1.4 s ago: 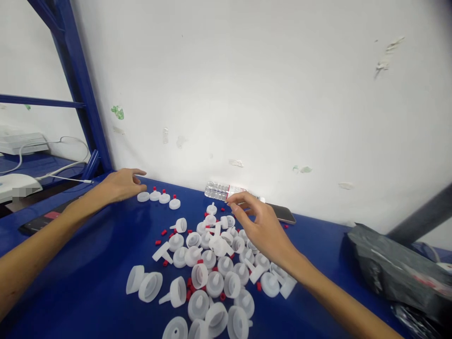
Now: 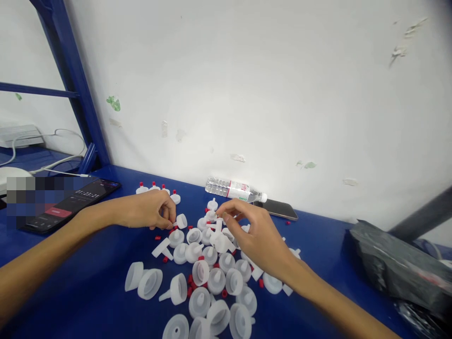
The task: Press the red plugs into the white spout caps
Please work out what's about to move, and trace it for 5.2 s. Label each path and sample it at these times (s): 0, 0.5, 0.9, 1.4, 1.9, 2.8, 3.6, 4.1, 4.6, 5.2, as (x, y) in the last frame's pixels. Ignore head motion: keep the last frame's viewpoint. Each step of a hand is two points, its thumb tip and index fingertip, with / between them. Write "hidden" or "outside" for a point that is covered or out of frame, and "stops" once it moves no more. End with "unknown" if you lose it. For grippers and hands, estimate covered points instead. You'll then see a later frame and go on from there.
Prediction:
white spout cap: (182, 221) (205, 220) (224, 207) (219, 212) (206, 198) (186, 204) stops
small red plug: (174, 226) (196, 221) (202, 218) (210, 214) (200, 192) hidden hidden (187, 197) stops
left hand: (173, 227)/(171, 229) (196, 225)/(195, 228) (203, 215)/(206, 211) (213, 215)/(214, 217) (200, 193)/(200, 197) (190, 199)/(188, 198) (191, 192)/(191, 195) unknown
right hand: (227, 216)/(217, 219) (210, 227)/(208, 201) (221, 213)/(220, 203) (218, 218)/(216, 207) (218, 212)/(222, 189) (235, 203)/(229, 195) (309, 215)/(299, 214) (302, 226)/(296, 226) (295, 224)/(286, 229) (294, 221)/(291, 227)

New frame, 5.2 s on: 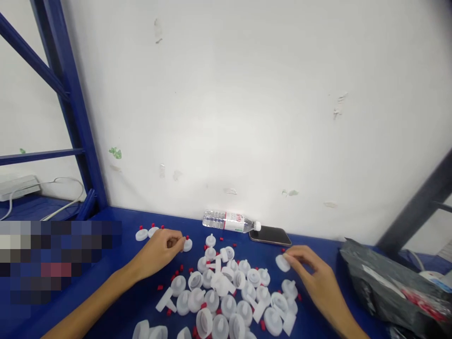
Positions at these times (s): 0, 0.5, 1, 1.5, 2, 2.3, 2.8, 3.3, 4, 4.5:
white spout cap: (282, 263) (297, 267) (298, 327) outside outside outside (144, 252) (135, 252) (135, 259) (136, 265)
white spout cap: (273, 321) (273, 321) (273, 321) (273, 321) (273, 321) (273, 321) (273, 321) (273, 321) outside (262, 310)
small red plug: hidden hidden (201, 265) outside outside hidden hidden hidden hidden (135, 257)
left hand: (192, 241)/(176, 253) (185, 270)/(182, 267) (206, 258)/(198, 257) outside outside outside (154, 234)/(146, 239) (148, 236)/(134, 243) (167, 237)/(154, 243) unknown
right hand: (286, 255)/(286, 259) (297, 251)/(294, 258) (286, 275)/(273, 274) (267, 315)/(265, 332) (270, 309)/(268, 337) (269, 311)/outside (283, 297)/(267, 298) (278, 300)/(266, 305) (258, 330)/(261, 334) (268, 311)/(273, 321)

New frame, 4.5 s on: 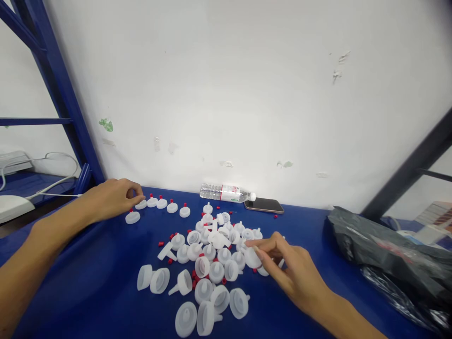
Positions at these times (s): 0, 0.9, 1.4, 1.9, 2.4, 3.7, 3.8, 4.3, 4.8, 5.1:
white spout cap: (253, 256) (261, 266) (256, 281) (256, 289) (169, 204) (150, 212) stops
white spout cap: (239, 302) (239, 302) (239, 302) (239, 302) (239, 302) (238, 299) (238, 297) (244, 257) (247, 256) (242, 264)
small red plug: hidden (201, 210) (246, 269) hidden hidden hidden hidden hidden hidden (147, 205)
small red plug: hidden hidden hidden hidden hidden hidden hidden (174, 235) (186, 203) (216, 230)
right hand: (257, 252)/(262, 260) (253, 246)/(248, 242) (250, 259)/(240, 247) (248, 257)/(238, 246) (270, 240)/(253, 233) (232, 317)/(233, 290) (234, 311)/(233, 287) (246, 259)/(238, 251) (249, 245)/(247, 249) (237, 268)/(247, 251)

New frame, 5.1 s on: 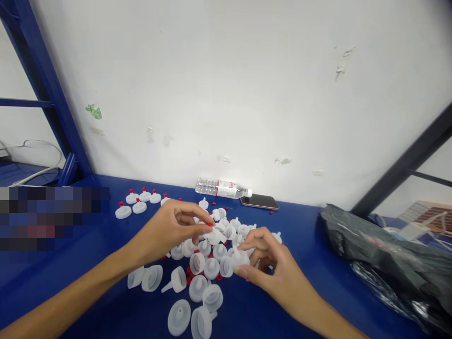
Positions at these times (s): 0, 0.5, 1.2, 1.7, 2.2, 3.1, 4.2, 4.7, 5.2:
white spout cap: (239, 261) (236, 270) (175, 201) (150, 209) (142, 211) hidden hidden (142, 210) (142, 210)
white spout cap: hidden hidden hidden hidden hidden hidden (246, 254) (244, 256) (241, 264)
small red plug: (213, 226) (231, 256) hidden hidden hidden hidden hidden (141, 203) (141, 203)
small red plug: hidden hidden hidden hidden hidden hidden hidden (211, 223) (232, 254)
left hand: (216, 228)/(213, 227) (237, 260)/(235, 258) (180, 196)/(181, 195) (154, 201)/(148, 202) (147, 204)/(140, 204) (185, 220)/(182, 223) (177, 230)/(171, 229) (212, 223)/(212, 227) (232, 256)/(232, 258)
right hand: (234, 265)/(244, 248) (230, 283)/(251, 262) (252, 245)/(247, 244) (249, 247)/(244, 250) (247, 251)/(242, 255) (249, 254)/(242, 256) (245, 265)/(235, 238) (243, 267)/(241, 241) (240, 279)/(241, 249)

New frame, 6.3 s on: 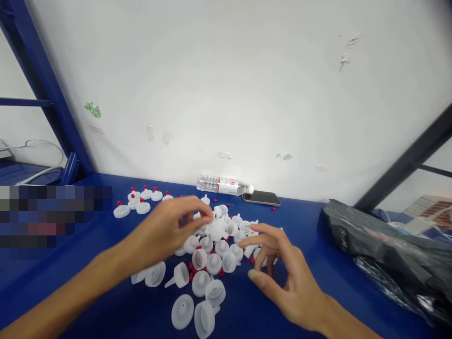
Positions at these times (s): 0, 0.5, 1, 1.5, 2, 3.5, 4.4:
white spout cap: (217, 228) hidden hidden hidden hidden hidden (162, 207)
small red plug: hidden hidden hidden hidden hidden (193, 212) (229, 227)
right hand: (247, 272)/(250, 229) (252, 262)/(251, 234) (253, 266)/(248, 239) (255, 265)/(249, 241) (256, 268)/(247, 252) (256, 267)/(243, 258) (238, 261)/(234, 243)

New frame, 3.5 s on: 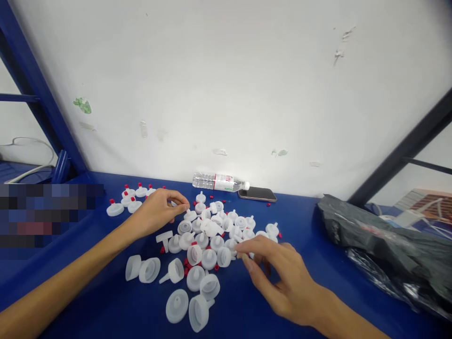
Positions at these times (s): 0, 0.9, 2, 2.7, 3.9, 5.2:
white spout cap: hidden (235, 247) (185, 196) (166, 206) hidden hidden
small red plug: (188, 209) (222, 222) hidden hidden hidden hidden
left hand: (192, 206)/(189, 209) (224, 225)/(220, 224) (183, 190)/(185, 188) (166, 197)/(166, 204) (185, 217)/(182, 223) (172, 232)/(160, 234)
right hand: (249, 261)/(236, 253) (232, 256)/(228, 239) (248, 238)/(240, 232) (251, 240)/(241, 238) (250, 248)/(239, 247) (248, 252)/(237, 254)

